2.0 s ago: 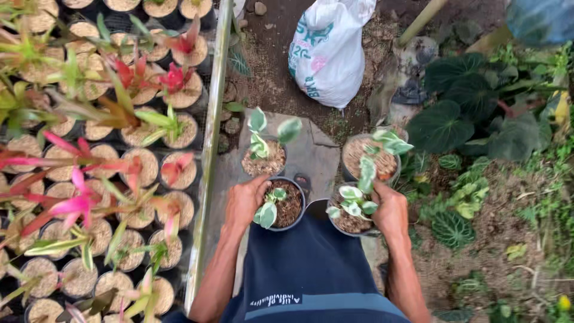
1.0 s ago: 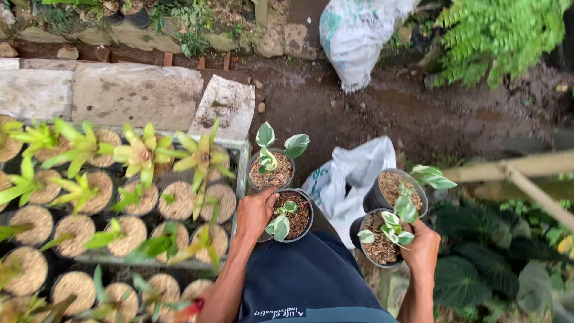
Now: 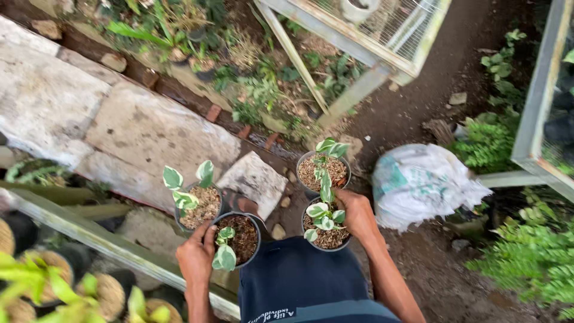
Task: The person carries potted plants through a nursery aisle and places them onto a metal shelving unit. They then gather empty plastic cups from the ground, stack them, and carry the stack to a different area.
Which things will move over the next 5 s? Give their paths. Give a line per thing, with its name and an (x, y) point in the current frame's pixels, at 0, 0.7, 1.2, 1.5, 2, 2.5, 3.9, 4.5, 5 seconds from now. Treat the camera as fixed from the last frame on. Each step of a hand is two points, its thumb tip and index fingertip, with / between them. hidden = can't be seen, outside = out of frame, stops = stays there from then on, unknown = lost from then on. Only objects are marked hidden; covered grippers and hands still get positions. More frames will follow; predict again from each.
pot with white-edged leaves and light mulch: (199, 206) outside outside outside outside outside outside outside outside
pot with small variegated plant and dark soil: (235, 240) (59, 114) outside outside outside outside outside outside outside
pot with long variegated leaves and reddish mulch: (323, 172) (113, 21) outside outside outside outside outside outside outside
pot with bushy white-green plant: (326, 225) (140, 68) outside outside outside outside outside outside outside
left hand: (211, 227)/(207, 221) (20, 109)/(15, 110) outside outside outside outside outside outside outside
right hand: (338, 203)/(331, 191) (142, 41)/(130, 36) outside outside outside outside outside outside outside

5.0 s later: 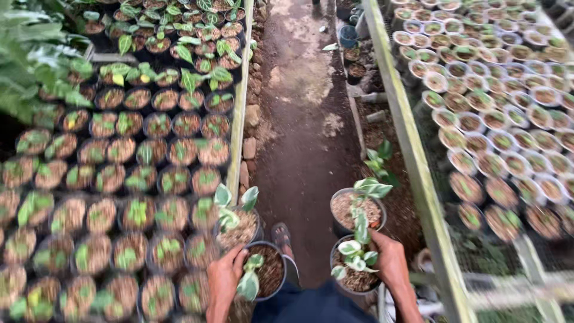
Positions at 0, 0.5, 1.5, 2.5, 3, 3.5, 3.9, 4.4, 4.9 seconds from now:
pot with white-edged leaves and light mulch: (237, 230) (259, 80) outside outside outside outside outside outside outside
pot with small variegated plant and dark soil: (262, 270) (273, 108) outside outside outside outside outside outside outside
pot with long variegated leaves and reddish mulch: (357, 211) (360, 96) outside outside outside outside outside outside outside
pot with bushy white-green plant: (357, 265) (348, 127) outside outside outside outside outside outside outside
left hand: (245, 250)/(242, 244) (263, 94)/(262, 92) outside outside outside outside outside outside outside
right hand: (372, 247)/(368, 235) (360, 114)/(362, 108) outside outside outside outside outside outside outside

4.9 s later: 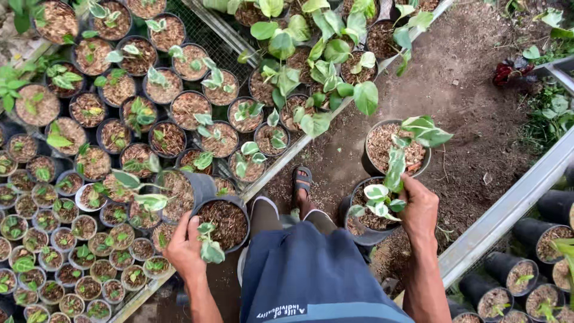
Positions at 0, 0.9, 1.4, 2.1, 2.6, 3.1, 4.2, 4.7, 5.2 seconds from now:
pot with white-edged leaves and light mulch: (172, 195) (276, 149) (413, 220) outside outside outside outside hidden hidden
pot with small variegated plant and dark soil: (221, 224) (279, 201) (355, 228) outside outside (327, 306) (327, 318) hidden hidden
pot with long variegated leaves and reddish mulch: (396, 149) (409, 182) outside outside outside outside outside hidden hidden
pot with bushy white-green plant: (376, 205) (370, 225) (377, 308) outside outside outside outside hidden hidden
left hand: (195, 219)/(187, 212) (269, 178)/(271, 169) (373, 211)/(383, 209) outside outside (343, 309)/(345, 312) (325, 170)/(320, 179) (323, 136)/(321, 138) (291, 99)/(285, 103)
right hand: (401, 188)/(399, 173) (394, 216)/(398, 205) (381, 308)/(390, 309) outside outside outside (272, 169)/(269, 168) (273, 48)/(271, 49) (217, 23)/(222, 23)

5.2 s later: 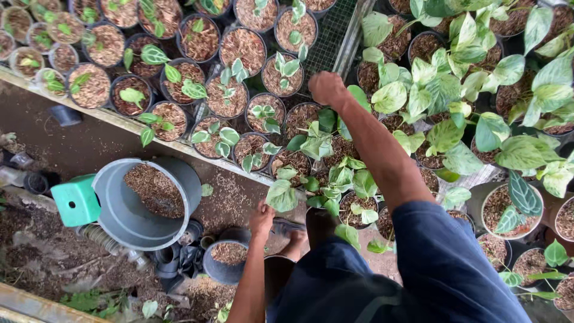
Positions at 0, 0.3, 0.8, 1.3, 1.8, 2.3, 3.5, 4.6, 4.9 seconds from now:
pot with dark green pothos vine: (305, 122) (305, 122) (305, 122) (317, 91) (318, 77) outside (367, 9) (364, 5) (361, 12)
left hand: (273, 199)/(268, 193) (266, 182)/(275, 183) (267, 180)/(279, 181) (269, 174)/(279, 173) (269, 175)/(277, 174) (251, 183)/(243, 194) outside (430, 10)/(423, 17) (350, 79)/(352, 73)
right hand: (319, 85)/(323, 89) (326, 88)/(327, 89) (321, 115)/(311, 112) (337, 87)/(327, 83) (331, 80)/(328, 81) (360, 40)/(360, 42) (356, 73)/(357, 69) (348, 54)/(351, 54) (343, 58)/(345, 58)

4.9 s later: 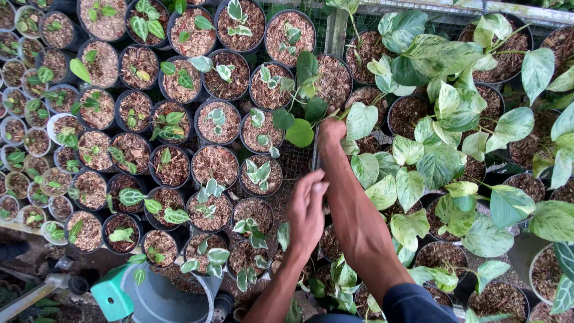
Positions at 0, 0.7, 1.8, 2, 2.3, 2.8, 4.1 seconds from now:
pot with broad pale pothos leaves: (283, 264) (283, 264) (312, 140) (311, 138) (309, 138) (309, 142) hidden
left hand: (318, 186)/(321, 174) (288, 297)/(292, 292) (286, 305)/(290, 304) (288, 305)/(291, 305) (285, 304)/(286, 301) (285, 311)/(287, 309) outside
right hand: (324, 120)/(326, 118) (318, 230)/(316, 229) (333, 120)/(334, 108) (333, 118)/(330, 107) (328, 114)/(333, 104) (328, 118)/(329, 109) outside

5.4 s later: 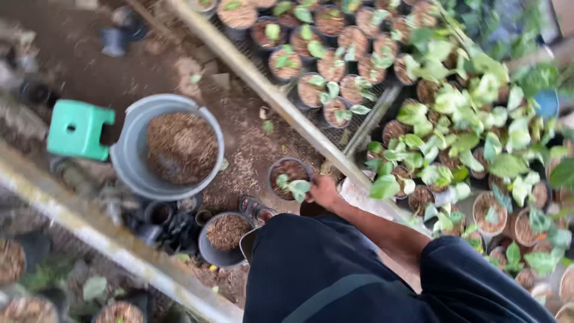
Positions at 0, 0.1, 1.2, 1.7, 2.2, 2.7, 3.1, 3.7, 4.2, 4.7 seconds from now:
pot with small variegated plant and dark soil: (290, 179) (311, 173) (364, 115) (366, 113) (381, 103) hidden hidden hidden hidden hidden
pot with long variegated leaves and reddish mulch: hidden hidden hidden hidden hidden outside outside outside outside (49, 123)
pot with bushy white-green plant: outside outside outside outside outside outside outside (18, 253) (45, 256) (63, 250)
right hand: (315, 185)/(307, 185) (332, 184)/(325, 184) (380, 120)/(379, 119) (381, 113)/(380, 115) (406, 107)/(405, 103) (318, 142)/(311, 128) (269, 127)/(266, 123) (146, 155)/(144, 153) outside (120, 113)/(117, 111)

